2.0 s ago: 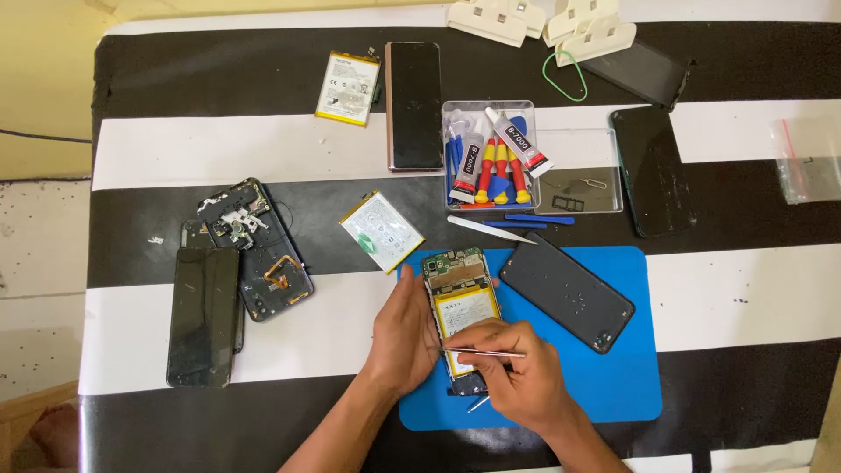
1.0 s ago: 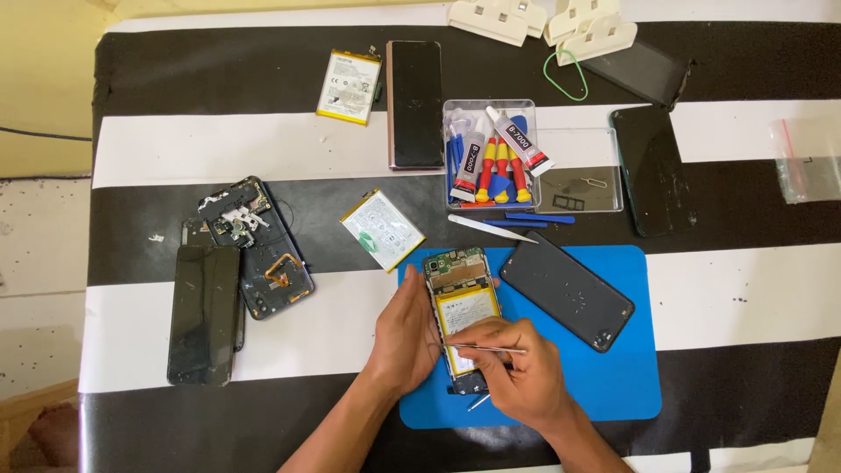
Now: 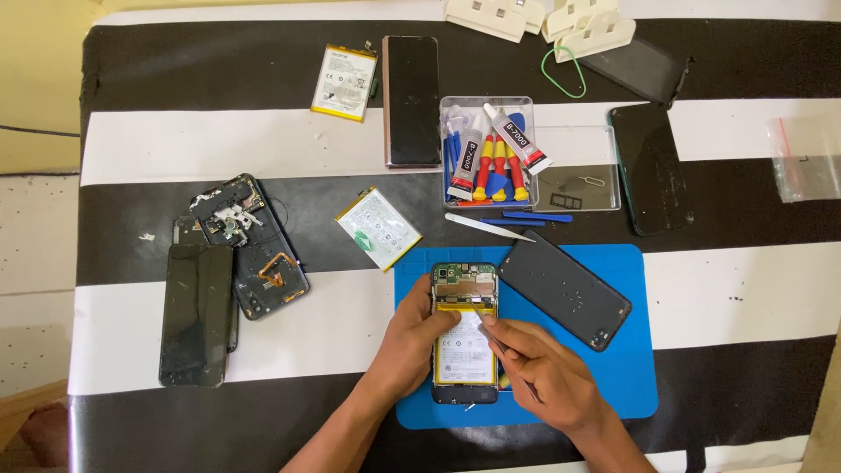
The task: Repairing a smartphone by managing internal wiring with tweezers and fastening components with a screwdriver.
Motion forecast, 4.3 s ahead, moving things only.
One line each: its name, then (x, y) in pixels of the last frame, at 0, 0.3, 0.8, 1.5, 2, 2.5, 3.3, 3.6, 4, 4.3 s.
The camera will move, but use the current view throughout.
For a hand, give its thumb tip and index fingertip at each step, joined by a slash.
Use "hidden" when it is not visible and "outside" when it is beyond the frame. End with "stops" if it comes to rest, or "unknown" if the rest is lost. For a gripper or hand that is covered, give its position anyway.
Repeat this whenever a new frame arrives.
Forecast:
metal tweezers: (510, 359) (507, 358) (512, 350) (519, 322) (518, 319) (518, 317) (532, 316) (545, 315) (542, 312) (542, 309)
left hand: (458, 312)/(464, 288) (461, 311)/(465, 289) (433, 285)/(473, 282) (439, 285)/(469, 301) (444, 287)/(477, 304) (443, 287)/(478, 299) (443, 287)/(479, 294) (463, 326)/(472, 297) (474, 320)/(473, 293) (475, 319)/(471, 293)
right hand: (491, 363)/(505, 358) (485, 367)/(511, 367) (487, 353)/(507, 350) (503, 326)/(524, 323) (501, 327)/(522, 321) (499, 325)/(520, 319) (511, 323)/(535, 319) (526, 322)/(549, 320) (525, 314)/(544, 311) (525, 314)/(541, 307)

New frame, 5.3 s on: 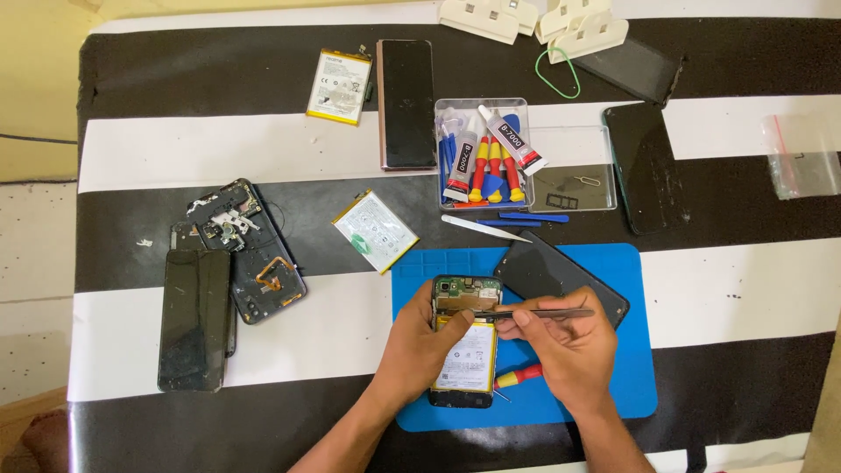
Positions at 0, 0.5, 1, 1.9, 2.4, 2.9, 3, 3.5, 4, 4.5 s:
metal tweezers: (536, 314) (561, 308) (583, 294) (500, 304) (500, 304) (500, 304) (500, 304) (515, 290) (534, 272) (514, 279)
left hand: (472, 312)/(469, 298) (475, 315)/(466, 303) (470, 311)/(461, 298) (452, 307)/(461, 290) (454, 312)/(465, 290) (459, 310)/(462, 294) (456, 308)/(460, 296) (451, 309)/(456, 289) (455, 313)/(457, 291) (459, 314)/(460, 290)
right hand: (519, 318)/(537, 312) (543, 313)/(565, 303) (563, 295)/(591, 281) (526, 351)/(530, 329) (520, 330)/(525, 322) (497, 315)/(502, 311) (491, 316)/(497, 312) (502, 332)/(507, 339) (527, 294)/(519, 274) (496, 294)/(508, 278)

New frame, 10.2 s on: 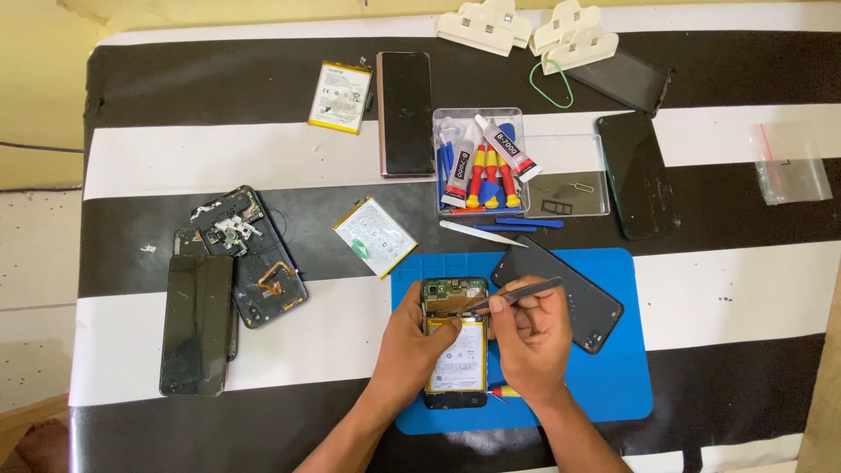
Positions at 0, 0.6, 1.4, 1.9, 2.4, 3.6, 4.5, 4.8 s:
metal tweezers: (515, 294) (517, 296) (519, 302) (521, 305) (519, 306) (518, 307) (517, 311) (515, 315)
right hand: (495, 305)/(509, 295) (499, 305)/(510, 296) (500, 309)/(505, 301) (506, 310)/(509, 302) (502, 311)/(504, 305) (499, 310)/(503, 303) (501, 312)/(506, 308) (502, 313)/(506, 313)

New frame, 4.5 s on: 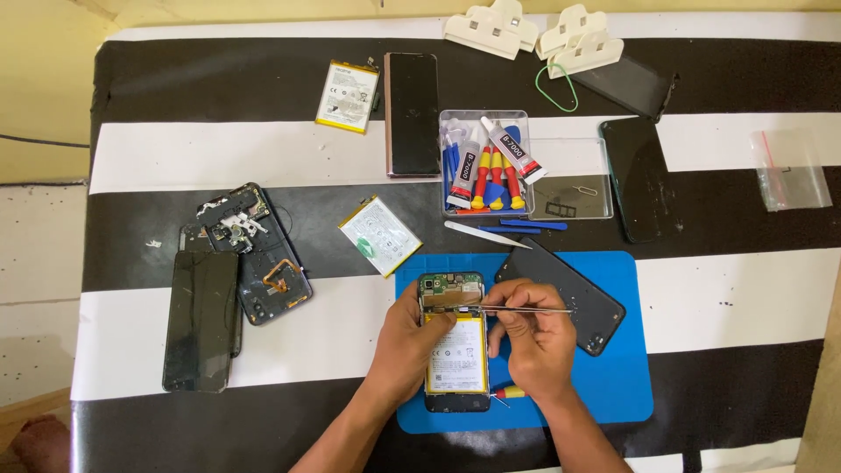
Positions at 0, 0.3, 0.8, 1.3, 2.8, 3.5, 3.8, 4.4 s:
metal tweezers: (523, 310) (521, 314) (518, 321) (517, 323) (533, 314) (510, 333) (502, 340) (502, 340)
red and yellow screwdriver: (513, 392) (513, 392) (513, 392) (513, 392) (513, 392) (513, 392) (531, 391) (571, 385)
right hand: (506, 311)/(511, 308) (507, 313)/(511, 312) (506, 319)/(507, 318) (505, 320)/(503, 320) (519, 312)/(524, 312) (504, 345)/(507, 313) (535, 418)/(539, 386) (560, 390)/(552, 378)

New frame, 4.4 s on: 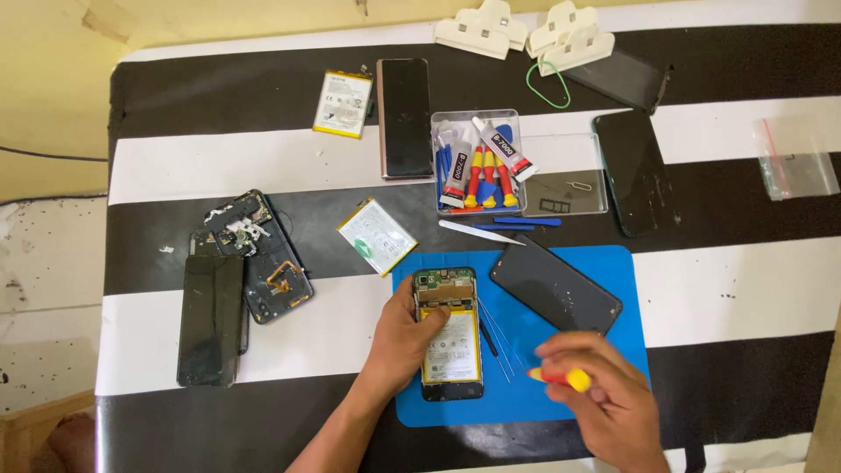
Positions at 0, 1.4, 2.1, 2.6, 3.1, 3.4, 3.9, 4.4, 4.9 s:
red and yellow screwdriver: (555, 376) (510, 295) (504, 292) (480, 306) (484, 299) (476, 304) stops
right hand: (550, 382)/(542, 371) (497, 301)/(552, 274) (495, 297)/(543, 280) (476, 311)/(503, 302) (481, 309)/(511, 284) (470, 322)/(493, 298) (473, 307)/(487, 295) (479, 307)/(483, 296) (463, 318)/(483, 296)

